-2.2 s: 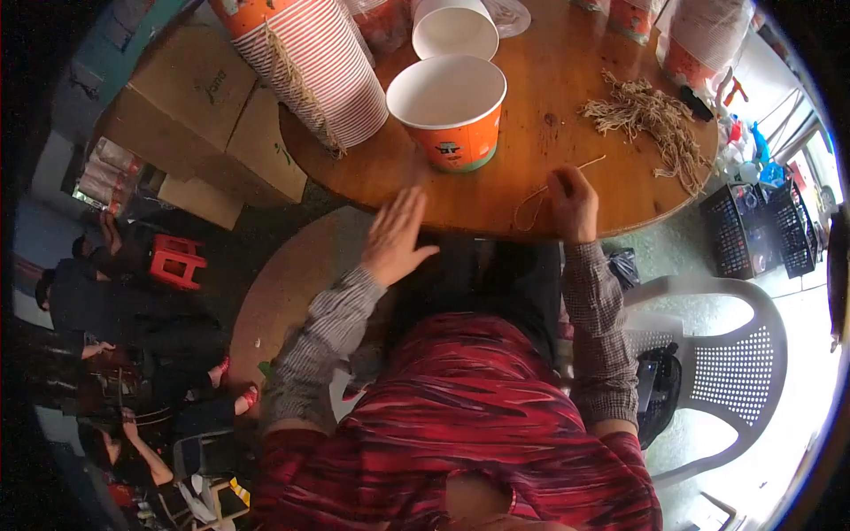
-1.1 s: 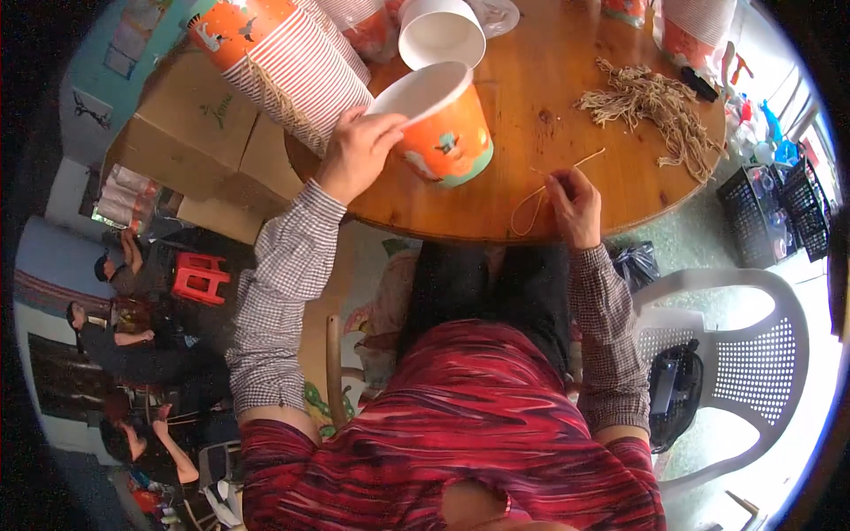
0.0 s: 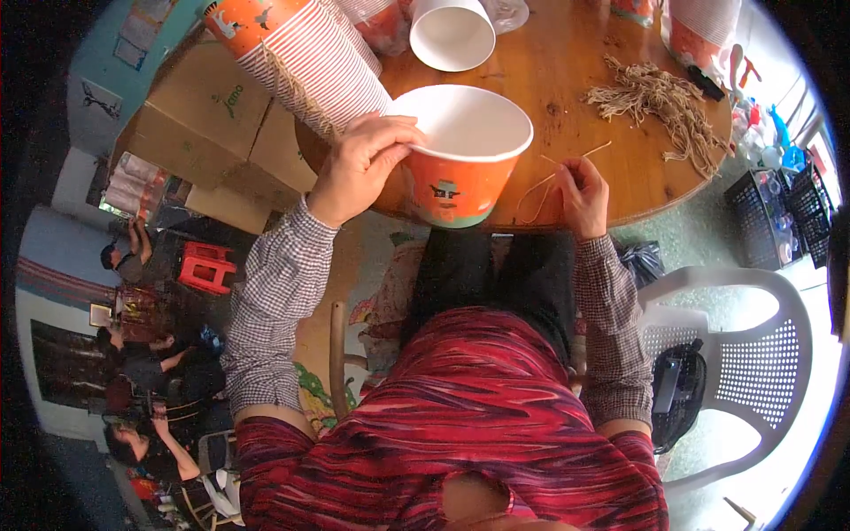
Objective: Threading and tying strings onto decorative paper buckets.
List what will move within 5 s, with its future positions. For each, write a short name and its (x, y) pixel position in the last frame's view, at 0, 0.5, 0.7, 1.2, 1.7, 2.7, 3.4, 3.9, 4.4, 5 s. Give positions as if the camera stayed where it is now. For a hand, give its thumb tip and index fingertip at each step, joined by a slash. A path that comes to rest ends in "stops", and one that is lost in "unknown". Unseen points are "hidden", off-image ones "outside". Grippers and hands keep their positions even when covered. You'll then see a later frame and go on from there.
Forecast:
orange printed paper bucket: (458, 154) (450, 140) (449, 136) (449, 136) (449, 136) (462, 136) (454, 318) (446, 325) (452, 322) (447, 306)
piece of tan twine: (541, 185) (545, 181) (536, 187) (547, 183) (535, 187) (541, 185) (540, 200) (515, 235) (517, 236) (535, 240)
left hand: (404, 145)/(416, 138) (382, 142)/(407, 125) (466, 192)/(466, 189) (504, 204)/(498, 216) (503, 218)/(501, 213) (445, 133)/(446, 116) (437, 279)/(447, 261) (438, 274)/(431, 269) (445, 267)/(438, 264) (443, 302)/(448, 270)
right hand: (561, 165)/(564, 168) (564, 166)/(566, 169) (550, 183)/(548, 181) (523, 217)/(523, 212) (521, 218)/(523, 216) (556, 164)/(560, 167) (484, 226)/(483, 225) (466, 277)/(465, 273) (467, 275)/(469, 268) (491, 314)/(497, 306)

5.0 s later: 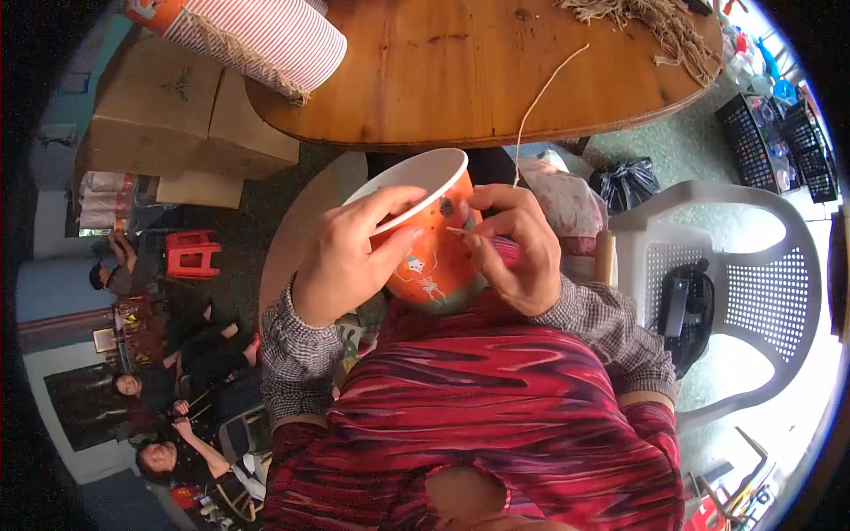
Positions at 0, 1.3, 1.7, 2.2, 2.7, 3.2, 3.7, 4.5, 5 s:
orange printed paper bucket: (425, 236) (435, 237) (439, 238) (444, 238) (446, 238) (442, 238) (380, 121) (351, 41) (328, 44)
piece of tan twine: (519, 146) (517, 153) (519, 153) (523, 151) (522, 150) (523, 144) (550, 61) (497, 64) (414, 38)
left hand: (419, 233)/(419, 193) (405, 217)/(422, 167) (413, 219)/(432, 170) (419, 225)/(434, 174) (424, 231)/(440, 183) (433, 225)/(442, 219) (391, 69)/(393, 57) (420, 49)/(414, 47) (396, 10)/(391, 9)
right hand: (478, 239)/(484, 229) (478, 234)/(484, 226) (477, 234)/(481, 226) (477, 229)/(486, 220) (474, 231)/(483, 219) (466, 232)/(467, 215) (437, 67)/(443, 45) (510, 16)/(507, 11) (418, 23)/(419, 20)

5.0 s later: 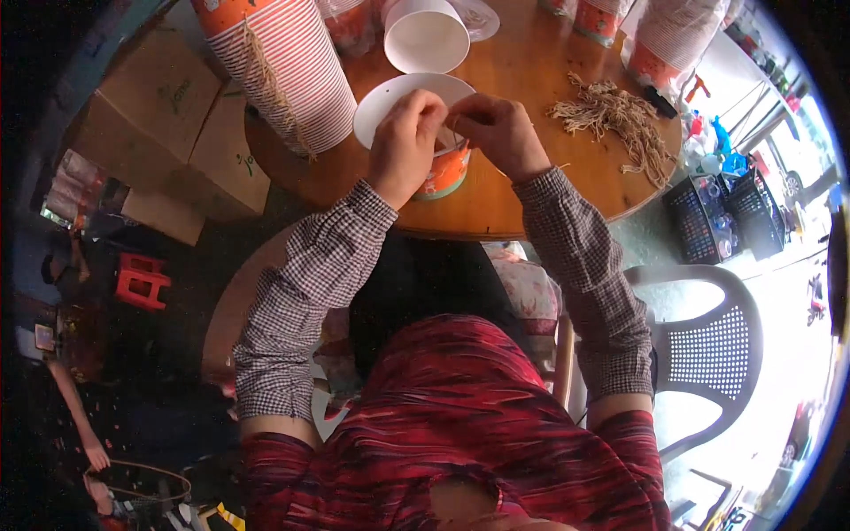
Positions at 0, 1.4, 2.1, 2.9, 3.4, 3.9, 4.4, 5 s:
piece of tan twine: (449, 135) (445, 123) (470, 119) (475, 133) (494, 175) (490, 180) (490, 143) (479, 154)
left hand: (444, 107)/(439, 103) (429, 119)/(434, 110) (461, 124)/(466, 105) (471, 119)/(476, 117) (481, 127)/(489, 134) (481, 129)/(493, 133) (476, 140)/(472, 147) (456, 128)/(452, 128)
right hand: (455, 122)/(454, 118) (452, 132)/(450, 118) (464, 111)/(468, 112) (498, 129)/(494, 118) (501, 124)/(495, 111) (496, 135)/(496, 129) (499, 124)/(506, 126) (490, 104)/(498, 102)

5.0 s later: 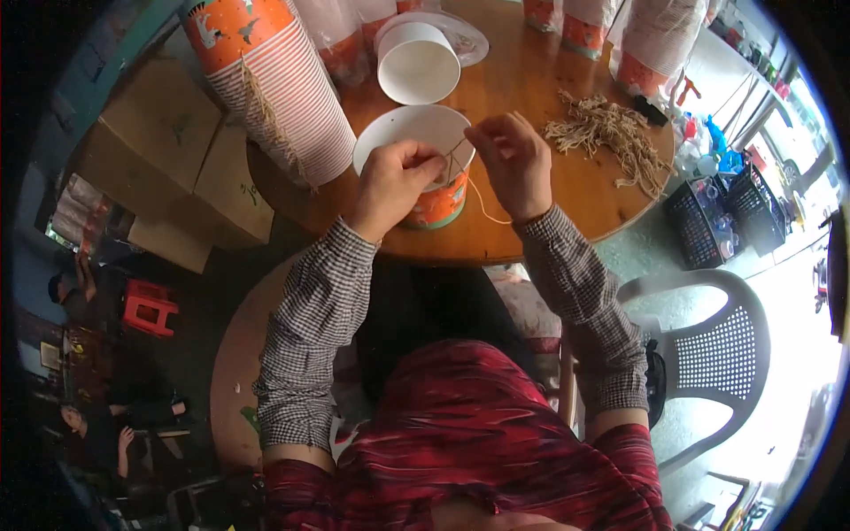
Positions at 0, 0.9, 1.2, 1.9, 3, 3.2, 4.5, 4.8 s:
piece of tan twine: (469, 182) (468, 205) (473, 206) (467, 210) (465, 213) (464, 219) (464, 165) (470, 182)
left hand: (445, 158)/(442, 158) (456, 159)/(462, 164) (455, 153)/(459, 158) (453, 163)/(449, 162) (441, 162)/(454, 167) (440, 160)/(452, 160) (453, 184)/(455, 181) (432, 180)/(423, 157)
right hand: (476, 133)/(485, 130) (478, 145)/(465, 155) (468, 162)/(465, 163) (464, 169)/(466, 170) (462, 172)/(460, 162) (455, 176)/(453, 156) (471, 148)/(472, 148) (469, 145)/(469, 137)

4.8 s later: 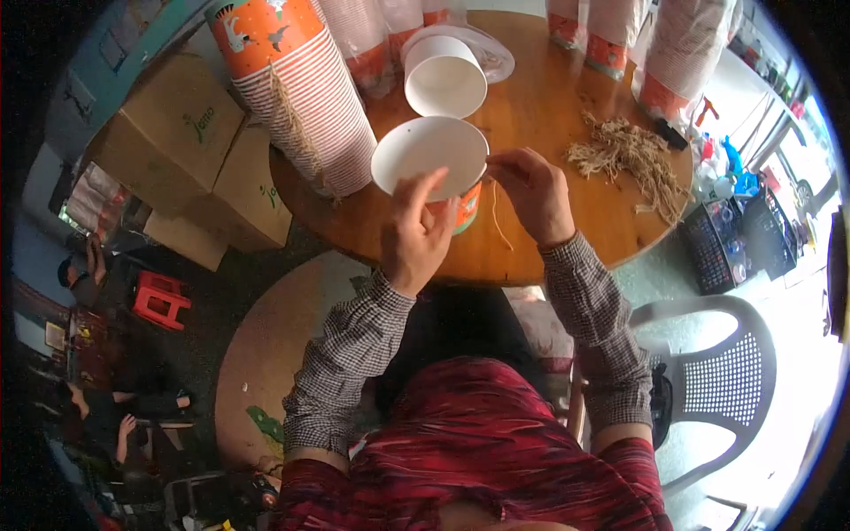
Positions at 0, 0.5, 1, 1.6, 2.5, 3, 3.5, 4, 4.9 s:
orange printed paper bucket: (433, 171) (433, 171) (429, 170) (450, 177) (457, 175) (486, 198) (484, 212) stops
piece of tan twine: (494, 206) (489, 213) (511, 195) (575, 228) (514, 261) (535, 187) (498, 252) (499, 298) (469, 311)
left hand: (457, 202)/(449, 179) (475, 186)/(475, 174) (459, 196)/(455, 192) (472, 202)/(472, 196) (467, 201)/(476, 192) (416, 193)/(429, 185) (444, 269)/(477, 269) (482, 354)/(474, 353) (477, 351)/(463, 364)
right hand: (495, 169)/(495, 160) (497, 182)/(488, 160) (536, 173)/(517, 146) (585, 208)/(578, 193) (567, 325)/(561, 323) (619, 282)/(606, 201) (541, 239)/(520, 185) (525, 336)/(517, 318) (495, 360)/(498, 355)

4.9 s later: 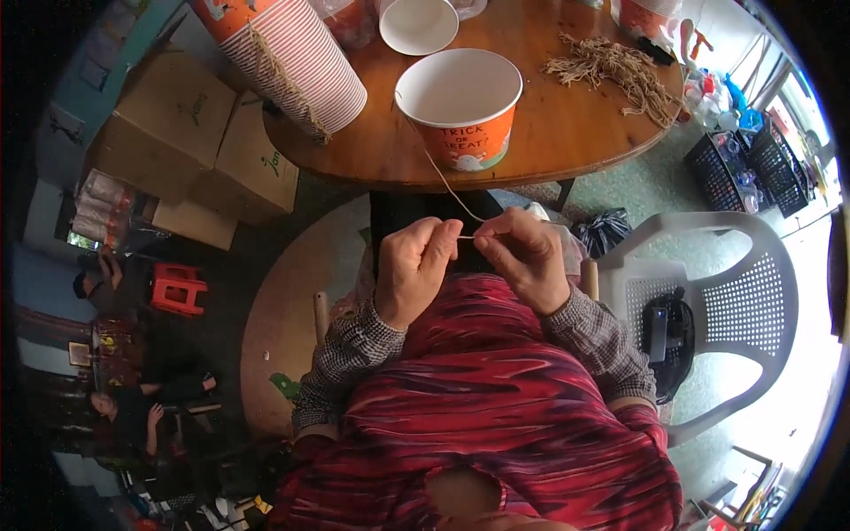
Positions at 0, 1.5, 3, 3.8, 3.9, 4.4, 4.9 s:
orange printed paper bucket: (461, 108) (461, 108) (431, 106) (428, 107) (434, 105) (432, 112) (416, 114)
piece of tan twine: (449, 190) (413, 111) (480, 80) (479, 85) (488, 90) (455, 108) (443, 109)
left hand: (459, 225)/(450, 249) (442, 157)/(442, 148) (452, 115)/(454, 105) (452, 118)/(450, 115) (449, 121)/(448, 118) (431, 105)/(433, 95) (428, 112)/(421, 99)
right hand: (484, 242)/(486, 236) (483, 92)/(478, 98) (492, 121)/(483, 123) (472, 127)/(471, 128) (482, 127)/(482, 121) (460, 102)/(451, 91) (448, 100)/(443, 79)

